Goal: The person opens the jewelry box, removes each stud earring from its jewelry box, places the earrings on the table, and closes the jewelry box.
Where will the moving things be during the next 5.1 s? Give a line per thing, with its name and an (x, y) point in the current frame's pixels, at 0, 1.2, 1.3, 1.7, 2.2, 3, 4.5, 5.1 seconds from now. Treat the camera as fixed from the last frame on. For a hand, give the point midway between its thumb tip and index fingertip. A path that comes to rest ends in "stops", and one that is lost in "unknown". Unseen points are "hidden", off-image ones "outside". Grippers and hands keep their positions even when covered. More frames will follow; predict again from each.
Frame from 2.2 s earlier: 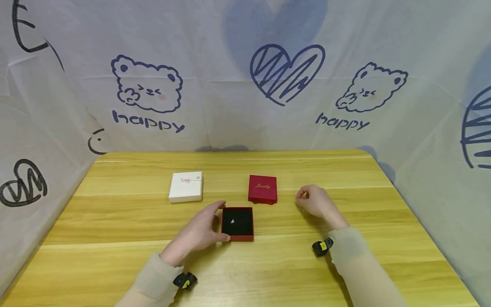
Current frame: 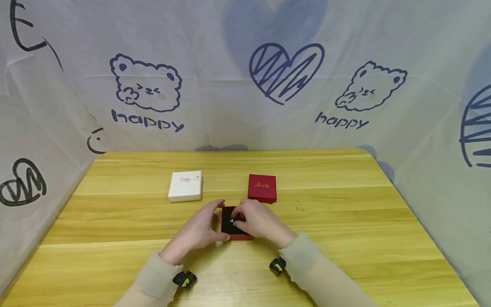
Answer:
small silver stud earring: (232, 221) (231, 221) (231, 221) (232, 221) (252, 207) (306, 201) (305, 200) hidden
right hand: (232, 218) (232, 218) (232, 218) (233, 218) (251, 204) (302, 199) (301, 192) (287, 189)

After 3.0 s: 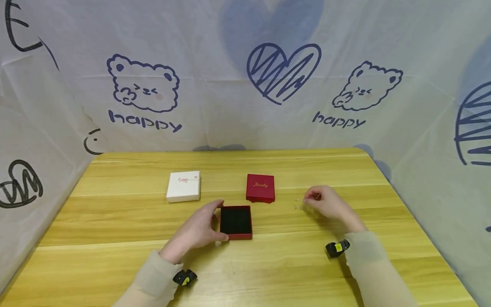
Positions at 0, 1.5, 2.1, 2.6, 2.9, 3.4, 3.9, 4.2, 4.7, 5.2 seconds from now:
red jewelry box lid with gold lettering: (260, 188) (260, 188) (260, 188) (260, 188) (260, 188) (259, 188) (259, 188) (259, 188) (250, 191) (242, 199)
right hand: (300, 199) (299, 191) (285, 189) (270, 186) (267, 184) (265, 185) (264, 185) (264, 185) (257, 188) (249, 195)

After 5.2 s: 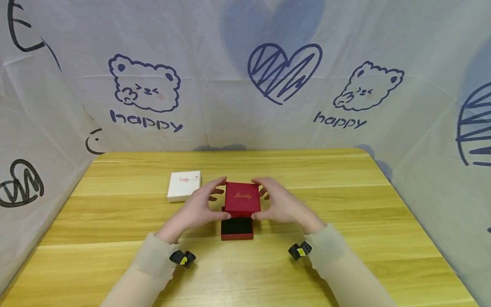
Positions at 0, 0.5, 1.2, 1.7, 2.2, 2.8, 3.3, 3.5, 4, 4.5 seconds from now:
red jewelry box lid with gold lettering: (242, 199) (240, 212) (238, 219) (238, 219) (238, 219) (236, 217) (236, 218) stops
left hand: (229, 193) (226, 206) (226, 212) (225, 214) (226, 212) (225, 211) (226, 214) stops
right hand: (250, 195) (248, 206) (246, 213) stops

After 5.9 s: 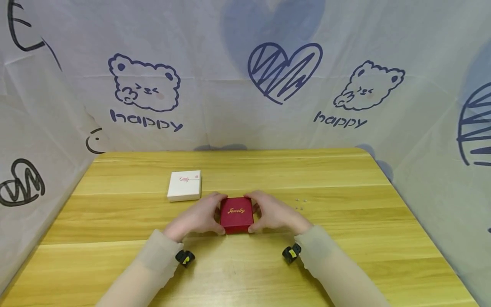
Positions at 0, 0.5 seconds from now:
red jewelry box lid with gold lettering: (237, 214) (236, 197)
left hand: (227, 210) (225, 194)
right hand: (244, 209) (243, 193)

